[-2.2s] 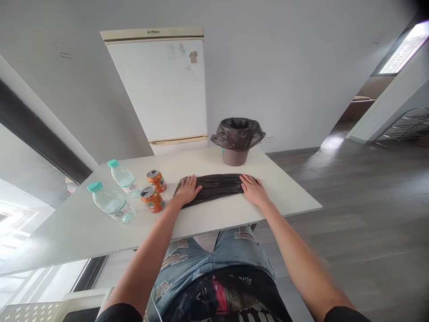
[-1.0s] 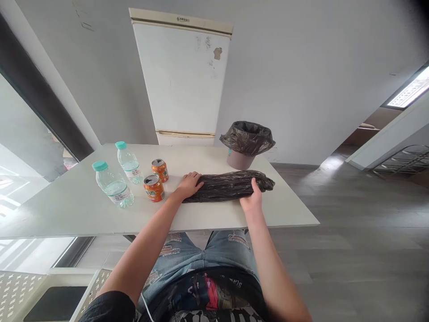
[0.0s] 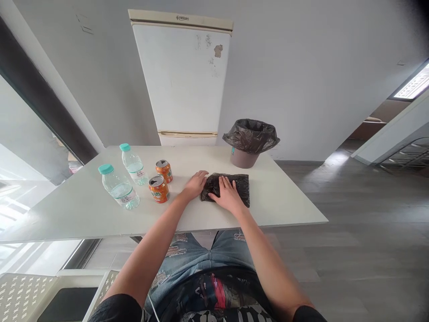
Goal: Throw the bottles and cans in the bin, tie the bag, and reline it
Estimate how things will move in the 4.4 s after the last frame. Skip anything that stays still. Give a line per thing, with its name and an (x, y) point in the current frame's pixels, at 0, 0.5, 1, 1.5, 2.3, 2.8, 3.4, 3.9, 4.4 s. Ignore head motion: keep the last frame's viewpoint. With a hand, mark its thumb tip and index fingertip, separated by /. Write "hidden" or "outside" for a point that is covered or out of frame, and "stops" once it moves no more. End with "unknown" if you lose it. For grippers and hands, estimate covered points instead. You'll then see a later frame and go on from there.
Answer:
folded black trash bag: (227, 189) (227, 188) (223, 188) (227, 188) (224, 189) (225, 190) (222, 201) (218, 198) (220, 193)
left hand: (205, 177)/(210, 175) (222, 190)/(224, 179) (219, 192)/(221, 180) (217, 183)/(222, 176) (209, 179)/(207, 178) (215, 190)/(215, 191) (213, 183)/(213, 183) (213, 189)/(214, 184) (212, 180)/(211, 177)
right hand: (210, 192)/(218, 177) (227, 186)/(229, 177) (224, 189)/(226, 180) (222, 193)/(216, 183) (250, 182)/(249, 183) (237, 186)/(235, 186) (233, 236)/(230, 209) (219, 220)/(214, 210) (229, 189)/(232, 178)

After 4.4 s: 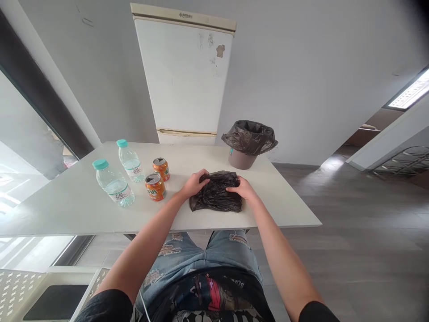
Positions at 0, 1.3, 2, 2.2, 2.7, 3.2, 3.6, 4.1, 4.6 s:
folded black trash bag: (217, 192) (221, 191) (218, 191) (218, 192) (218, 191) (219, 191) (220, 192) (220, 182) (224, 185)
left hand: (210, 180)/(209, 176) (219, 187)/(222, 181) (219, 193)/(223, 183) (220, 193)/(223, 182) (220, 194)/(223, 183) (210, 186)/(215, 178) (210, 189)/(214, 181) (210, 184)/(210, 181) (214, 189)/(215, 179)
right hand: (226, 188)/(230, 179) (230, 189)/(225, 192) (222, 189)/(221, 180) (224, 190)/(223, 181) (223, 191)/(222, 181) (231, 185)/(234, 179) (234, 182)/(239, 184) (235, 181)/(239, 184) (227, 179)/(226, 177)

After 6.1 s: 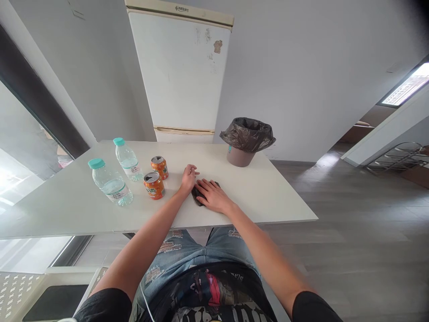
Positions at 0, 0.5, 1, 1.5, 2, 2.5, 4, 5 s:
folded black trash bag: (203, 192) (203, 193) (208, 192) (219, 186) (218, 179) (218, 183) (277, 193) (273, 190)
left hand: (193, 168)/(196, 170) (194, 169)/(197, 172) (203, 175)/(206, 177) (214, 181)/(214, 180) (212, 178)/(208, 175) (210, 177)/(211, 179) (208, 174)/(205, 175) (208, 175)/(205, 177)
right hand: (198, 197)/(194, 185) (196, 198)/(195, 185) (216, 188)/(220, 187) (223, 177)/(226, 175) (221, 180)/(221, 176) (230, 178)/(224, 178) (280, 193)/(284, 190) (277, 194)/(268, 193)

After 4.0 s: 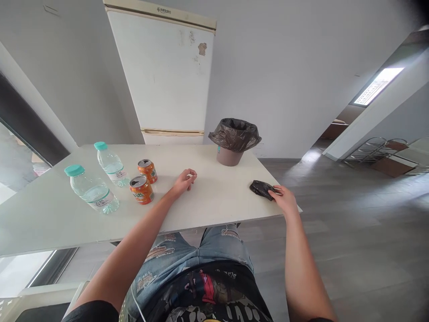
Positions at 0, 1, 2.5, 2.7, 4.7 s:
folded black trash bag: (264, 190) (259, 188) (246, 192) stops
small mauve trash bin: (231, 148) (231, 148) (224, 153) (209, 160) (182, 170)
translucent black bin liner: (235, 134) (235, 134) (225, 140) (210, 144) (168, 153)
left hand: (198, 175)/(195, 176) (198, 176)/(196, 178) (199, 198)/(186, 196) stops
right hand: (268, 190)/(271, 187) (265, 190)/(256, 190) (223, 136)/(225, 136) (210, 142)/(211, 142) unknown

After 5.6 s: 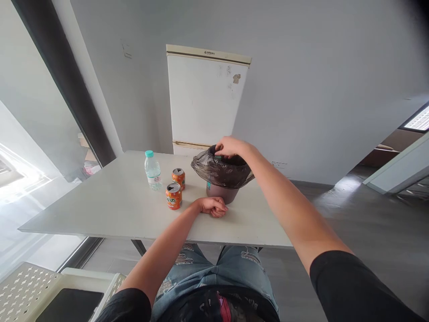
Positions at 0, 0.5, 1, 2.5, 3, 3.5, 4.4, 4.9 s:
clear plastic bottle with teal cap: (153, 172) (153, 172) (150, 140) (225, 161) stops
orange soda can: (174, 196) (174, 196) (174, 196) (174, 196) (174, 197) (181, 169) hidden hidden
right hand: (216, 155)/(215, 153) (145, 153)/(144, 145) (161, 129)/(157, 120) (221, 141)/(218, 136) (169, 193)/(174, 182) (184, 168)/(184, 153) (233, 149)/(233, 145) (172, 176)/(175, 165)

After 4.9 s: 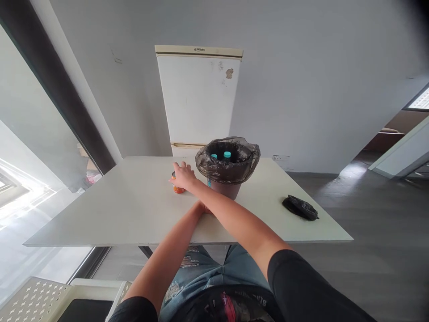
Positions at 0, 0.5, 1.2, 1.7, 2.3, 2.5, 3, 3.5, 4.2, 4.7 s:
translucent black bin liner: (228, 161) (228, 161) (228, 161) (228, 161) (226, 155) (228, 154) (228, 138) (224, 149) (228, 136) (227, 138)
orange soda can: (179, 183) (179, 152) (215, 157) (229, 159) stops
right hand: (171, 180)/(174, 168) (180, 152)/(182, 132) (223, 158)/(225, 153) (267, 152)/(263, 143) (254, 155)/(247, 154) (255, 149)/(253, 152) (266, 144)/(268, 143) (254, 143)/(255, 126) (275, 118)/(276, 121) (269, 123)/(275, 118)

